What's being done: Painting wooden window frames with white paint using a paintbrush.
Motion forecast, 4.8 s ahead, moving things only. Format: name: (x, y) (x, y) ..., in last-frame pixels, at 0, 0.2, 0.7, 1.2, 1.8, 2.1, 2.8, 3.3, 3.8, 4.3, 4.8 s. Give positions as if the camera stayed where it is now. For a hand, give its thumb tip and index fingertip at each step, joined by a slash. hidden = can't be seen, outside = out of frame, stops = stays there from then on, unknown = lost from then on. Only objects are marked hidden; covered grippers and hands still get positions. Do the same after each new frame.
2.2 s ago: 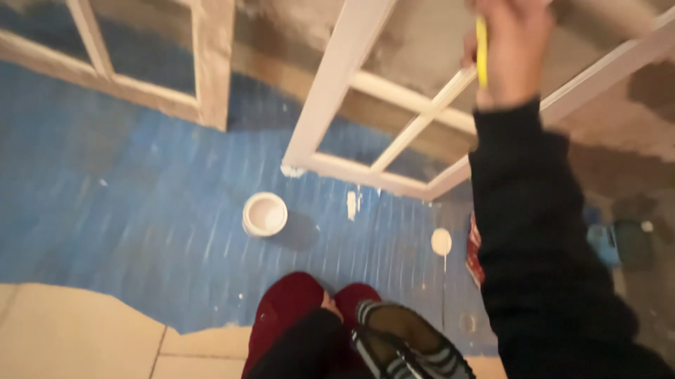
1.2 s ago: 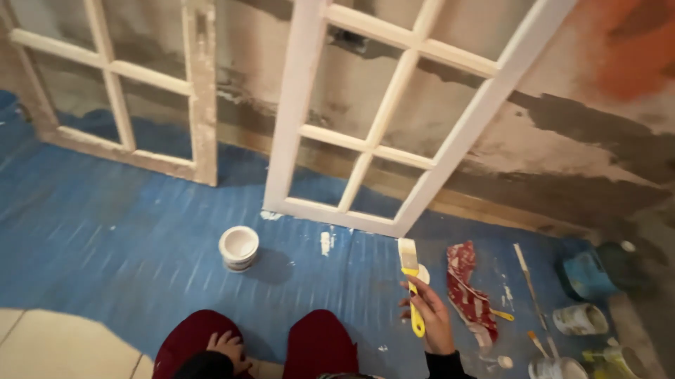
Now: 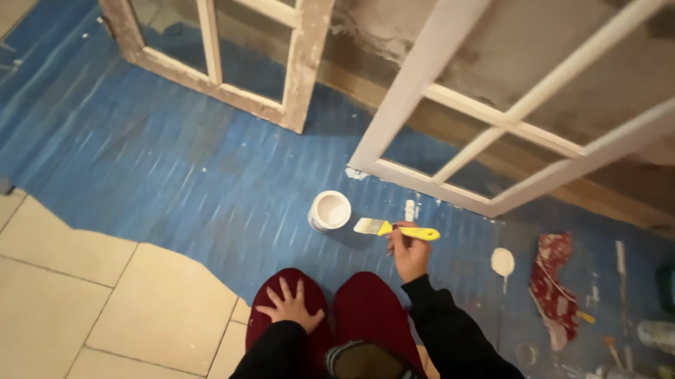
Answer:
yellow-handled paintbrush: (397, 230) (360, 221) (349, 215) (371, 207) (368, 197) (363, 207) (374, 229) (375, 143) (378, 138) (370, 139) (378, 126)
left hand: (320, 314)/(297, 282) (323, 321)/(298, 284) (329, 320)/(303, 284) (327, 315)/(302, 281) (333, 311)/(305, 278) (331, 313)/(307, 283) (332, 311)/(310, 289) (326, 300)/(310, 287) (317, 290)/(308, 280) (318, 287)/(307, 278) (316, 281)/(302, 273)
right hand: (395, 233)/(394, 228) (357, 224)/(358, 221) (346, 216)/(348, 215) (376, 200)/(371, 206) (372, 199)/(368, 196) (366, 205)/(362, 206) (372, 233)/(369, 227) (371, 140)/(380, 144) (373, 136)/(384, 136) (364, 136)/(375, 133) (376, 126)/(381, 122)

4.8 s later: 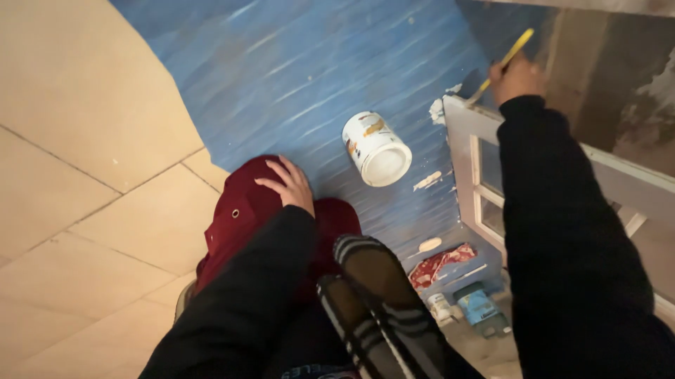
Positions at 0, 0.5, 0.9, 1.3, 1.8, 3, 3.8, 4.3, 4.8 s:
yellow-handled paintbrush: (499, 68) (510, 73) (516, 72) (517, 76) (520, 82) (533, 81) (521, 90) (533, 89) (480, 113)
left hand: (299, 183)/(289, 164) (299, 180)/(288, 161) (296, 181)/(287, 161) (285, 183)/(289, 159) (293, 177)/(288, 157) (289, 178)/(280, 160) (289, 179)/(278, 160) (289, 179)/(279, 160) (293, 183)/(286, 165)
right hand: (498, 67)/(506, 67) (514, 69)/(516, 77) (519, 74)/(517, 68) (522, 66)/(521, 73) (526, 74)/(536, 70) (537, 68)/(536, 80) (526, 79)/(536, 80) (539, 79)/(540, 86) (476, 105)/(488, 109)

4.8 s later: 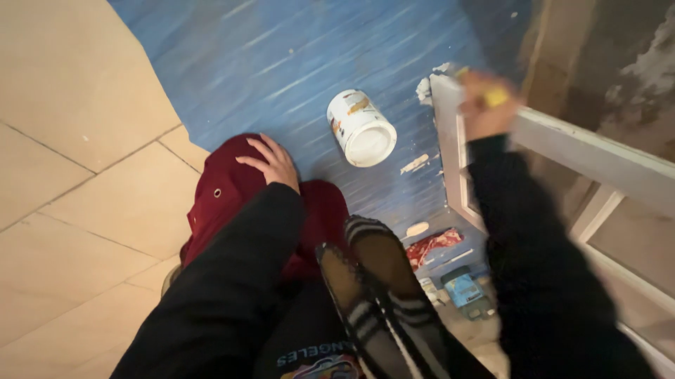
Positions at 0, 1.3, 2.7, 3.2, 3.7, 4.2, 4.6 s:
yellow-handled paintbrush: (475, 84) (463, 119) (558, 79) (569, 80) (558, 82) (597, 92) (589, 101)
right hand: (470, 75)/(483, 80) (456, 115)/(462, 106) (559, 70)/(563, 82) (576, 71)/(580, 79) (565, 76)/(568, 86) (597, 87)/(604, 89) (590, 98)/(597, 101)

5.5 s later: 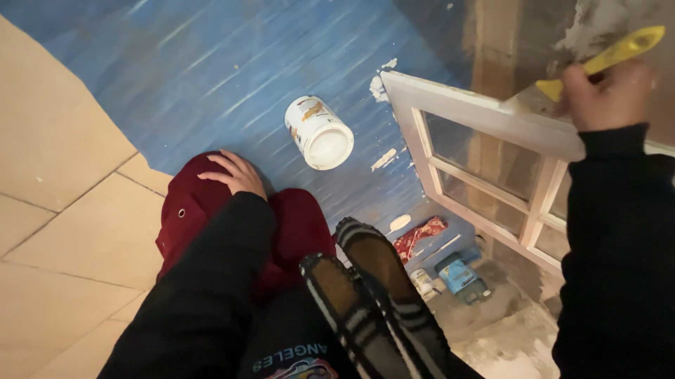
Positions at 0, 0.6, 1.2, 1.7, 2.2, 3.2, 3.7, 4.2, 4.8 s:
yellow-handled paintbrush: (578, 76) (618, 68) (650, 48) outside hidden hidden (647, 67) (671, 67) outside
left hand: (249, 172)/(234, 155) (261, 184)/(241, 160) (266, 187)/(246, 162) (262, 185)/(247, 168) (264, 183)/(251, 167) (256, 180)/(247, 171) (260, 188)/(247, 174) stops
right hand: (577, 72)/(574, 80) (615, 63)/(615, 69) (651, 40)/(651, 38) outside outside outside (634, 59)/(637, 66) outside outside

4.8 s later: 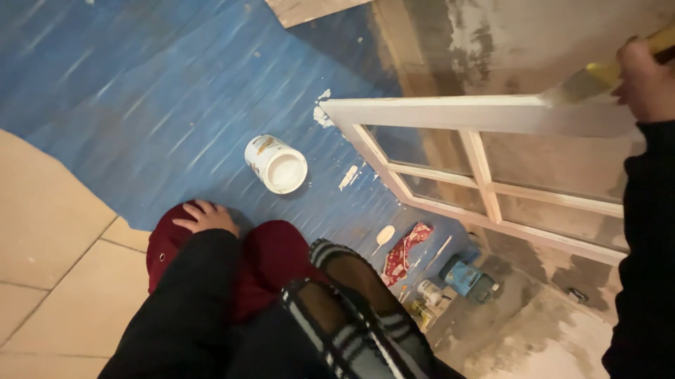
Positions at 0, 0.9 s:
yellow-handled paintbrush: (622, 65) (619, 127)
right hand: (632, 45)/(620, 57) (649, 163)/(650, 156)

